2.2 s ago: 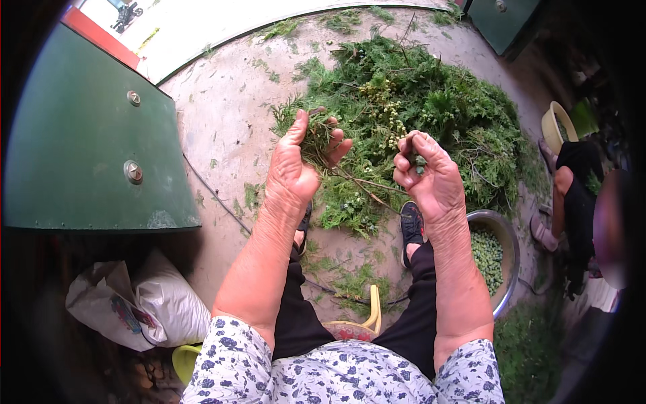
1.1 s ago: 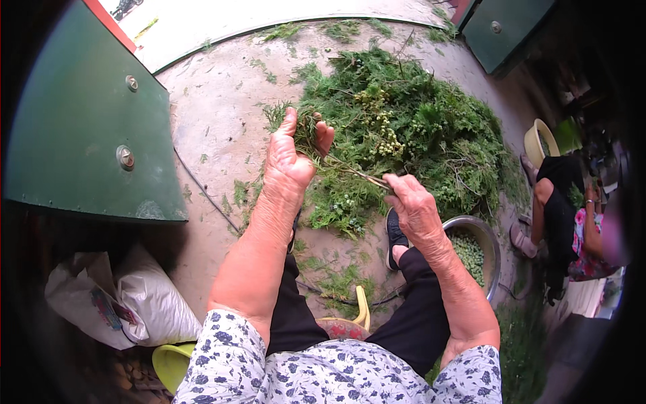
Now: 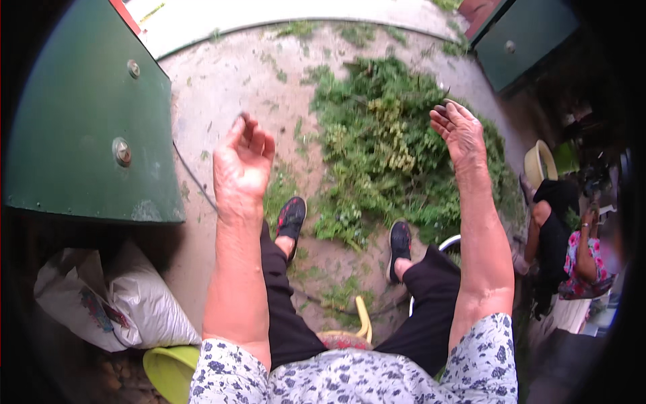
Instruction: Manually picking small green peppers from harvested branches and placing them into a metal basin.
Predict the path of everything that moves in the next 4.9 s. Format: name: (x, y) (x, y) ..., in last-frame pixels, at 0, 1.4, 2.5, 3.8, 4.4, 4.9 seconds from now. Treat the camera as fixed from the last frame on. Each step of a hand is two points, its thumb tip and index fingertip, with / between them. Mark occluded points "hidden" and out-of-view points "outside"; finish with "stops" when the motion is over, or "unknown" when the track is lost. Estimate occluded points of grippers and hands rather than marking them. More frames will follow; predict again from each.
leafy branch with pale green pod clusters: (344, 222) (344, 222) (359, 211) (406, 199) (414, 204) (413, 199)
left hand: (237, 121)/(240, 117) (291, 118)/(301, 113) (354, 148)/(359, 139) (409, 179)/(407, 175) (423, 181)/(422, 181) (420, 175)/(419, 173)
right hand: (452, 104)/(446, 100) (354, 209)/(354, 206) (387, 199)/(379, 188) (424, 171)/(425, 162) (437, 164)/(430, 164) (435, 164)/(427, 168)

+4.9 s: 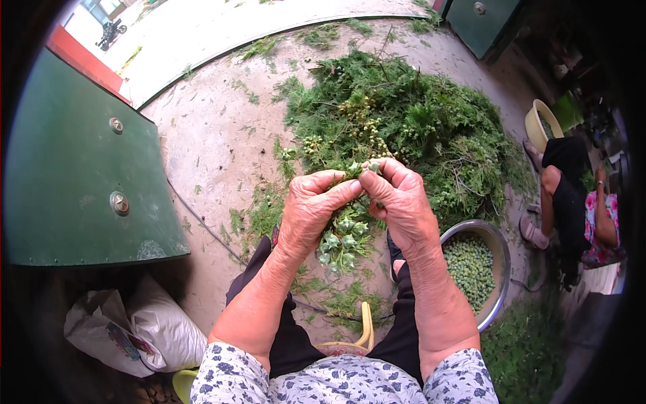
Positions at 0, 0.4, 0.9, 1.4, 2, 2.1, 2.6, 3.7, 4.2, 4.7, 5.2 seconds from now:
leafy branch with pale green pod clusters: (348, 214) (344, 216) (345, 221) (347, 207) (338, 213) (336, 213) (319, 191) (350, 259) (343, 313) (349, 307) (350, 309)
left hand: (357, 185)/(359, 182) (355, 190)/(359, 186) (365, 193)/(368, 192) (344, 168)/(349, 167) (350, 180)/(352, 177) (348, 176)/(350, 175) (314, 159)/(317, 162) (341, 226)/(338, 220) (349, 309)/(348, 301) (352, 304)/(354, 295) (352, 304)/(355, 295)
right hand: (369, 170)/(366, 174) (381, 172)/(371, 168) (377, 171)/(367, 174) (370, 172)/(362, 168) (368, 181)/(359, 174) (370, 179)/(360, 172) (452, 165)/(447, 157) (380, 268)/(376, 255) (366, 301)/(365, 295) (392, 285)/(386, 280) (358, 307)/(369, 288)

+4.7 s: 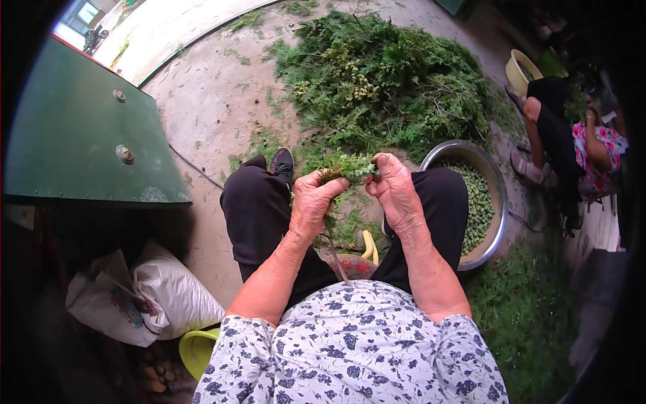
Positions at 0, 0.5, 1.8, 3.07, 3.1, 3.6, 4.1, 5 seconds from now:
left hand: (346, 181)/(347, 174) (346, 183)/(348, 175) (344, 188)/(347, 179) (346, 182)/(345, 173) (345, 182)/(345, 173) (352, 186)/(353, 180) (353, 191)/(354, 182) (356, 190)/(356, 181)
right hand: (380, 157)/(375, 157) (352, 184)/(360, 163) (400, 155)/(395, 156) (387, 165)/(381, 162) (383, 166)/(377, 164) (367, 180)/(364, 175) (369, 180)/(368, 174) (384, 165)/(382, 160)

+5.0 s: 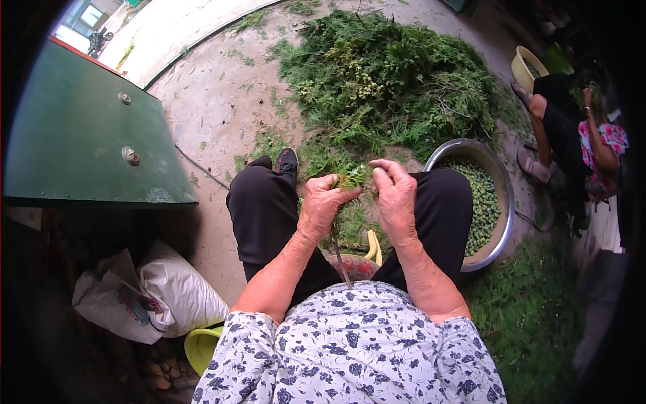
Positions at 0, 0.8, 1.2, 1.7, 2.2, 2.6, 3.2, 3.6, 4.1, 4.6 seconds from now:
leafy branch with pale green pod clusters: (347, 179) (345, 190) (347, 187) (345, 190) (329, 179) (315, 169) (315, 158) (368, 95) (329, 128) (312, 157)
left hand: (357, 191)/(357, 182) (355, 199)/(356, 195) (354, 193)/(355, 185) (350, 196)/(355, 188) (342, 181)/(342, 177) (310, 145)/(311, 150) (297, 117)/(295, 121) (258, 104)/(255, 100) (289, 119)/(299, 125) (312, 139)/(313, 137)
right hand: (386, 165)/(383, 160) (360, 187)/(351, 179) (374, 166)/(367, 163) (359, 187)/(352, 171) (435, 154)/(438, 144) (506, 191)/(507, 185) (393, 196)/(398, 175) (388, 164)/(384, 167) (358, 169)/(352, 173) (369, 158)/(367, 157)

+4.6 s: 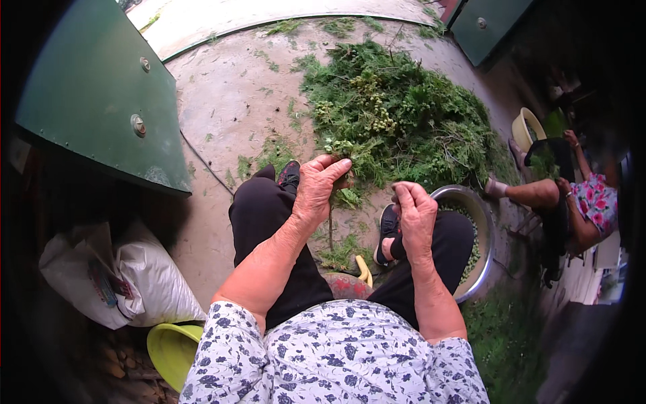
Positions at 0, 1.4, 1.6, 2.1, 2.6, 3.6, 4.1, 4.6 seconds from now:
leafy branch with pale green pod clusters: (343, 177) (366, 197) (367, 197) (366, 203) (364, 195) (372, 221) (376, 223) (366, 186)
left hand: (347, 161)/(348, 159) (374, 199)/(366, 204) (375, 200)/(365, 206) (374, 206)/(366, 208) (373, 193)/(373, 197) (388, 213)/(380, 216) (385, 209)/(383, 214) (345, 157)/(350, 161)
right hand: (393, 190)/(390, 188) (404, 185)/(397, 182) (390, 192)/(383, 188) (421, 190)/(412, 186) (484, 243)/(484, 237) (399, 193)/(391, 194) (390, 204)/(388, 198) (495, 221)/(500, 211)

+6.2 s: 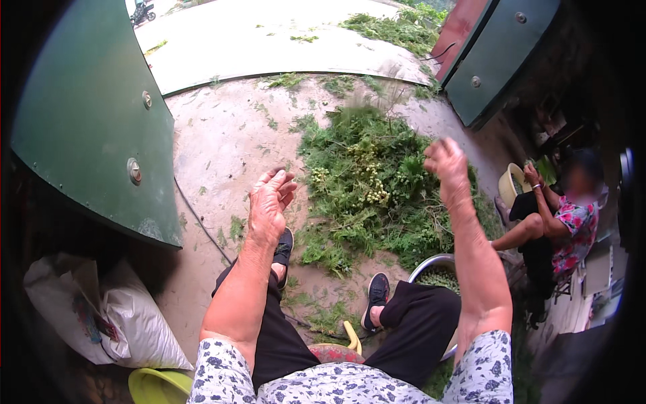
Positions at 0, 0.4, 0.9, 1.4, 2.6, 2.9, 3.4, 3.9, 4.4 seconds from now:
feathery yellow-green sprig: hidden (328, 251) (328, 251) (341, 223) (347, 163) (360, 161) (378, 159) (390, 162) (394, 160)
left hand: (281, 172)/(282, 168) (242, 161)/(248, 161) (268, 157)/(275, 159) (286, 162)/(298, 164) (348, 182)/(337, 180) (353, 185)/(346, 180) (365, 191)/(356, 179) (373, 192)/(366, 175) (373, 191)/(368, 177)
right hand: (429, 154)/(433, 150) (380, 186)/(377, 185) (364, 244)/(361, 244) (335, 230)/(333, 230) (345, 217)/(348, 212) (378, 184)/(382, 173) (406, 170)/(399, 170) (392, 179)/(386, 182) (387, 181)/(382, 186)

